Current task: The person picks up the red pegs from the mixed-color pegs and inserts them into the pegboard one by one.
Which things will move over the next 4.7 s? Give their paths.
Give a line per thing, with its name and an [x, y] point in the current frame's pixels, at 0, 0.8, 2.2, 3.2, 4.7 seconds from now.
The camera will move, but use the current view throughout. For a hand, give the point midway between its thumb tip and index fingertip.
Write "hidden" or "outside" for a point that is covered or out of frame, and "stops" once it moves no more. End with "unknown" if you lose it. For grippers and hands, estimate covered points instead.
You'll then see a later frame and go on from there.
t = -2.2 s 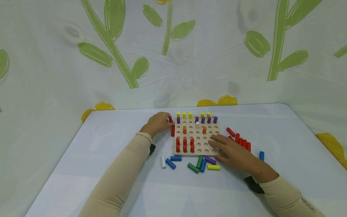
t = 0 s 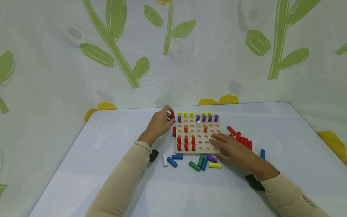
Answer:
red wooden peg: [172, 116] [184, 121] [198, 135] [199, 139] [199, 138]
left hand: [173, 117] [186, 121] [200, 138] stops

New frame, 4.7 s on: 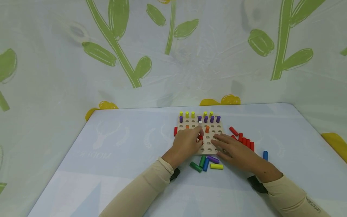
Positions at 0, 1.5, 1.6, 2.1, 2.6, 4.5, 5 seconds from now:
left hand: [202, 139] [203, 140] [203, 140] [203, 140] [198, 132] [176, 130] [175, 131]

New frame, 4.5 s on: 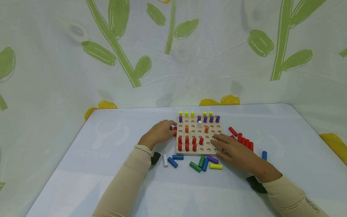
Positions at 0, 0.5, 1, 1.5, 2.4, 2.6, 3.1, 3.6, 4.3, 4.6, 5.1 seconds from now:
red wooden peg: [175, 131] [175, 130] [175, 130] [175, 130] [177, 123] [180, 123] [190, 129] [196, 134] [200, 141] [201, 145] [202, 147]
left hand: [175, 129] [175, 131] [175, 132] [175, 133] [179, 125] [182, 125] [191, 130] [197, 137] [201, 144] [203, 146] [203, 148]

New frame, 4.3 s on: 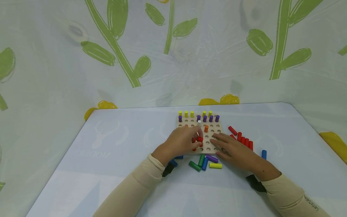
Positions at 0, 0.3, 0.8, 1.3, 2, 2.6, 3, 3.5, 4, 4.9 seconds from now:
red wooden peg: [199, 140] [201, 144] [201, 146] stops
left hand: [201, 143] [202, 146] [202, 148] [203, 148] [199, 139] [181, 143] stops

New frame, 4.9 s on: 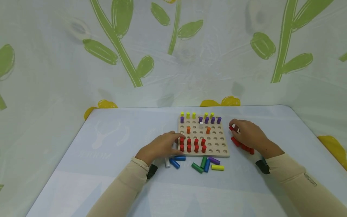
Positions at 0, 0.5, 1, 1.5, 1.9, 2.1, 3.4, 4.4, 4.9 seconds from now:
red wooden peg: [232, 129] [228, 128] [222, 132] [217, 138] [213, 140] [213, 141] [210, 142] stops
right hand: [231, 131] [226, 130] [219, 133] [215, 137] [214, 142] [213, 143] [211, 144] [229, 139] [231, 139]

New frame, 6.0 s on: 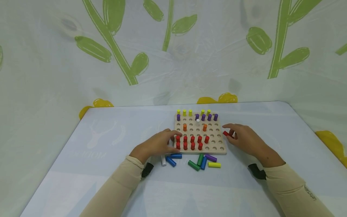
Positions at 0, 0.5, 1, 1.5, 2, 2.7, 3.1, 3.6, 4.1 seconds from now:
red wooden peg: [227, 134] [221, 133] [216, 137] [210, 143] [209, 145] stops
right hand: [224, 134] [219, 136] [213, 140] [210, 145] [208, 147] [208, 147] [218, 140] [228, 137] [234, 137]

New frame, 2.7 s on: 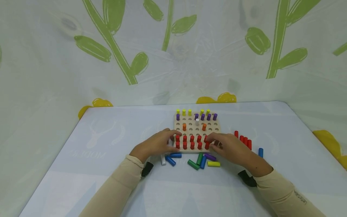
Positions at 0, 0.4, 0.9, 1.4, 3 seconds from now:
right hand: [207, 146] [217, 140] [227, 137] [233, 136] [232, 137]

